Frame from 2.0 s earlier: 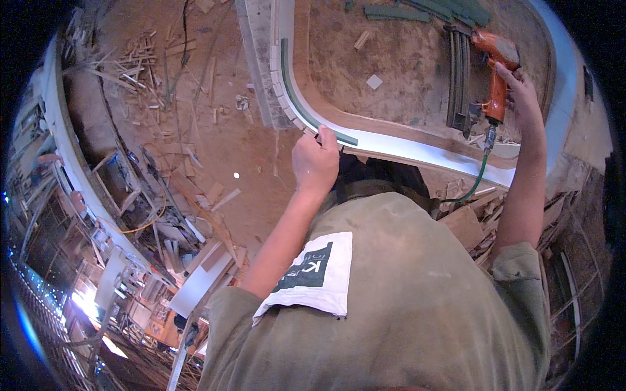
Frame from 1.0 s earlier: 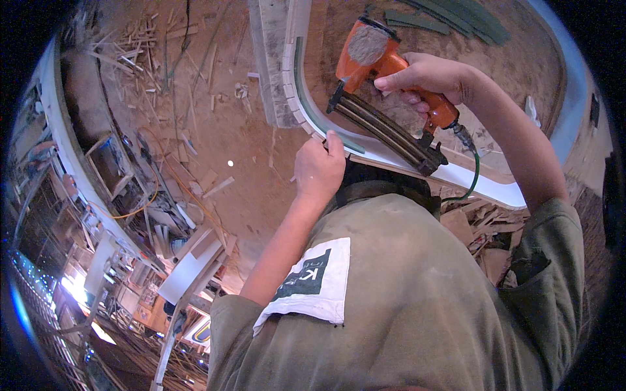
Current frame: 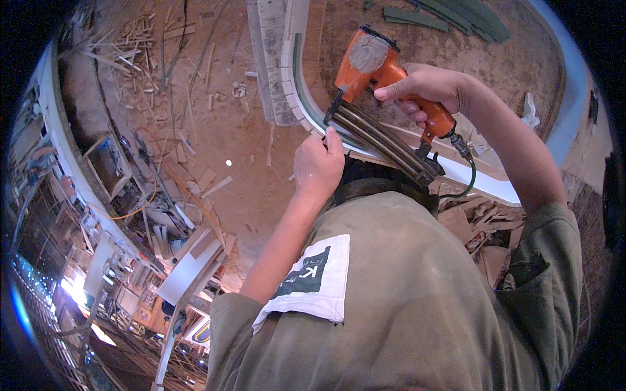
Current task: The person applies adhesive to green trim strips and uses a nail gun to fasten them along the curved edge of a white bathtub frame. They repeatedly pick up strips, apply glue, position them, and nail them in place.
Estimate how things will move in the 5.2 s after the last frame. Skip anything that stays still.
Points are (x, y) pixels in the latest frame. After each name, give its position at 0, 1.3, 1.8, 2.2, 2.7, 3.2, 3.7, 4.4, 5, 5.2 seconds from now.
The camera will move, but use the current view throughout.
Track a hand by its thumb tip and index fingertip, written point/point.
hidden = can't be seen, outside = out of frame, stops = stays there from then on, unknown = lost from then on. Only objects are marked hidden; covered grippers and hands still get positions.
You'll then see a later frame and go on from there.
orange pneumatic nail gun: (385, 72) (514, 72) stops
small rectangular wood block: (385, 54) (385, 54) (385, 54) (385, 54) (385, 54) (385, 54) (385, 54) (363, 148) stops
left hand: (332, 129)/(334, 140) (328, 125)/(329, 138) (327, 126)/(322, 139) (332, 154)/(327, 127) (332, 146)/(331, 127) (333, 148)/(328, 130) (336, 148)/(330, 130) (352, 152)/(347, 139) stops
right hand: (378, 96)/(390, 101) (476, 84)/(489, 71) (354, 155)/(354, 138) (354, 152)/(353, 141) (355, 151)/(354, 142) (396, 111)/(395, 90) (383, 73)/(377, 58) (369, 143)/(366, 127) (369, 143)/(369, 122) (369, 142)/(369, 121)

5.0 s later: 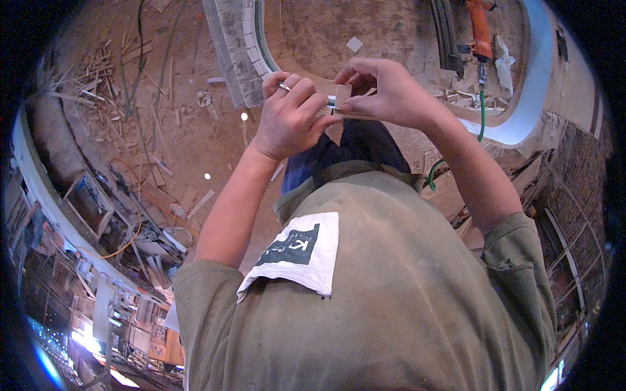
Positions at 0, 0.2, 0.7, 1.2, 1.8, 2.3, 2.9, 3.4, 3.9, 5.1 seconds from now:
orange pneumatic nail gun: (476, 12) (476, 12) (476, 12) (476, 12) (476, 12) (489, 17) (383, 32) (367, 26) (372, 25) (425, 16)
small rectangular wood block: (342, 97) (342, 97) (344, 97) (342, 98) (391, 34) (391, 34) hidden hidden hidden hidden
right hand: (349, 103)/(344, 83) (348, 103)/(343, 82) (348, 103)/(345, 82) (344, 101)/(347, 82) (492, 25)/(504, 26) (476, 1)/(471, 6) (382, 62)/(403, 59) (368, 56)/(392, 60) (374, 55)/(393, 58) (417, 31)/(431, 39)

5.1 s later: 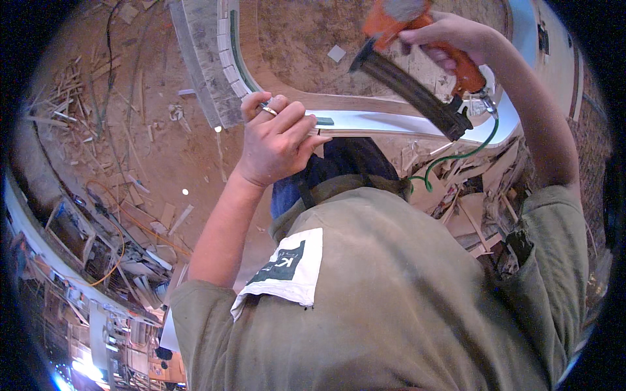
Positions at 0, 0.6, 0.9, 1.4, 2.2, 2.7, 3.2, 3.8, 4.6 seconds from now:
orange pneumatic nail gun: (416, 23) (447, 26) (371, 39) (356, 42) (351, 43) (349, 39) (344, 37) (342, 40) (342, 30)
left hand: (323, 137)/(312, 124) (253, 126)/(169, 107) (274, 104)/(258, 123) (277, 106)/(270, 127) (294, 119)/(306, 147) (276, 118)/(293, 150) (270, 105)/(280, 143) (274, 109)/(281, 140) (254, 95)/(266, 139)
right hand: (404, 38)/(417, 45) (428, 33)/(427, 47) (356, 66)/(371, 69) (345, 73)/(360, 76) (341, 74)/(359, 71) (336, 67)/(350, 68) (331, 67)/(346, 68) (330, 70)/(345, 72) (327, 57)/(344, 61)

